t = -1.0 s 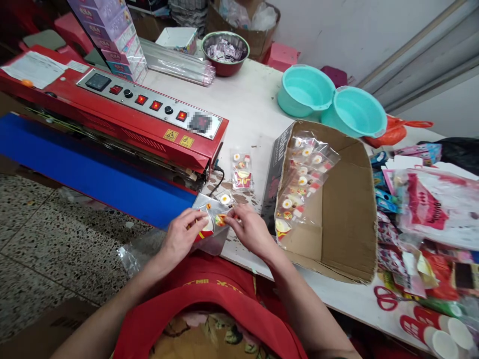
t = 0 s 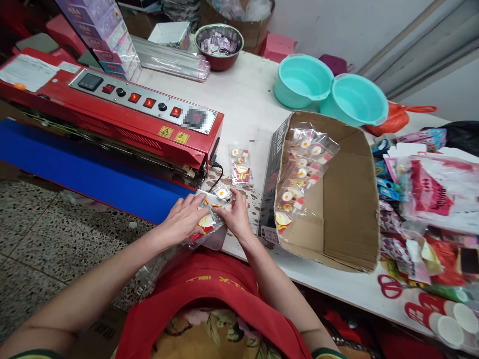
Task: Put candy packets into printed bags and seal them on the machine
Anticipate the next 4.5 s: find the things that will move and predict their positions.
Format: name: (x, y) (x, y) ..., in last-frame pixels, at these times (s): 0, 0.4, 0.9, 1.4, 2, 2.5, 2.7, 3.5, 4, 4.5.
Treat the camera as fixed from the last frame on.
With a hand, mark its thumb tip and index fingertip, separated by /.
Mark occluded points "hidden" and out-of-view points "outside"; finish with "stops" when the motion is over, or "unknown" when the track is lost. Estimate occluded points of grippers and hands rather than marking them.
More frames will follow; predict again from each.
clear bag with fries print: (209, 215) (207, 218) (208, 217) (199, 227) (192, 225) (191, 225) (186, 227) (148, 199) (109, 170) (109, 170)
clear bag with fries print: (287, 211) (287, 211) (287, 211) (287, 211) (287, 211) (287, 211) (287, 211) (287, 211) (322, 197) (242, 230)
left hand: (201, 227)/(208, 214) (204, 216)/(206, 215) (213, 207)/(212, 207) (215, 188)/(215, 186) (202, 178)/(197, 185) (198, 196)/(194, 187) (196, 183)/(194, 185) (142, 175)/(121, 166) (225, 197)/(218, 185) (241, 227)/(238, 204)
right hand: (216, 208)/(229, 189) (215, 206)/(228, 188) (214, 198)/(223, 187) (216, 195)/(217, 199) (213, 193)/(217, 192) (211, 190)/(217, 185) (209, 191)/(215, 185) (289, 187)/(305, 183) (314, 207)/(319, 205) (262, 200)/(263, 191)

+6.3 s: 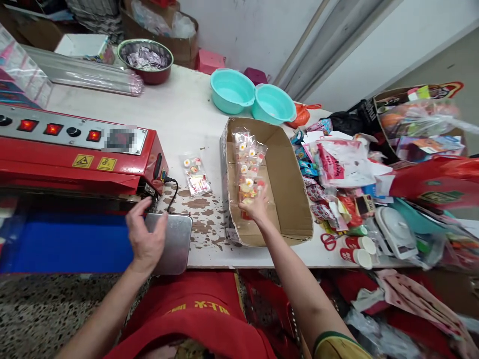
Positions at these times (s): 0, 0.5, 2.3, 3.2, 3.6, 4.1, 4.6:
clear bag with fries print: (251, 197) (181, 230) (40, 245) outside outside hidden hidden
clear bag with fries print: hidden (239, 179) (246, 180) (166, 250) (149, 262) (125, 249) (42, 237)
clear bag with fries print: hidden hidden hidden (250, 192) (250, 192) (250, 192) (259, 187)
left hand: (167, 213)/(151, 200) (204, 228)/(202, 204) (95, 213)/(60, 206) (173, 250)/(177, 230) (150, 207)/(150, 209) (123, 211)/(117, 209) (116, 214)/(86, 206)
right hand: (240, 205)/(265, 185) (214, 208)/(227, 177) (238, 193)/(261, 184) (183, 207)/(183, 198) (162, 214)/(168, 212) (142, 195)/(157, 191) (250, 188)/(273, 187)

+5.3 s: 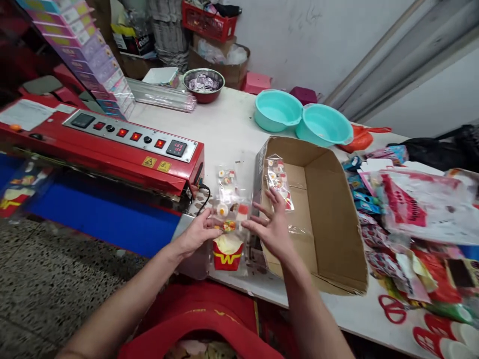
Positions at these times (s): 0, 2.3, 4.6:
clear bag with fries print: (229, 237) (60, 199) hidden
clear bag with fries print: (279, 189) (284, 185) (110, 214)
left hand: (225, 233)/(224, 214) (165, 217)/(162, 211) (154, 210)/(137, 198)
right hand: (241, 220)/(263, 189) (272, 194)/(297, 186) (270, 185)/(288, 178)

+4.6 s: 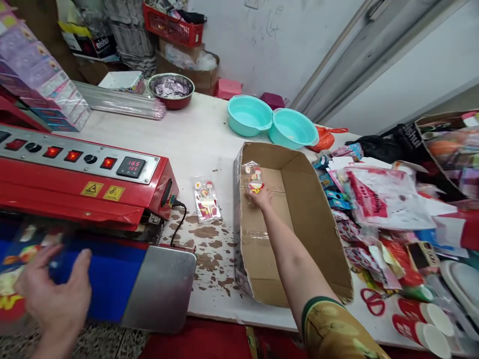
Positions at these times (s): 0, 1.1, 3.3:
clear bag with fries print: (254, 182) (166, 302) (54, 269)
left hand: (101, 251)/(73, 240) (165, 291)/(173, 264) (45, 232)/(5, 233)
right hand: (249, 191)/(266, 182) (192, 243)/(197, 243) (198, 209)/(214, 193)

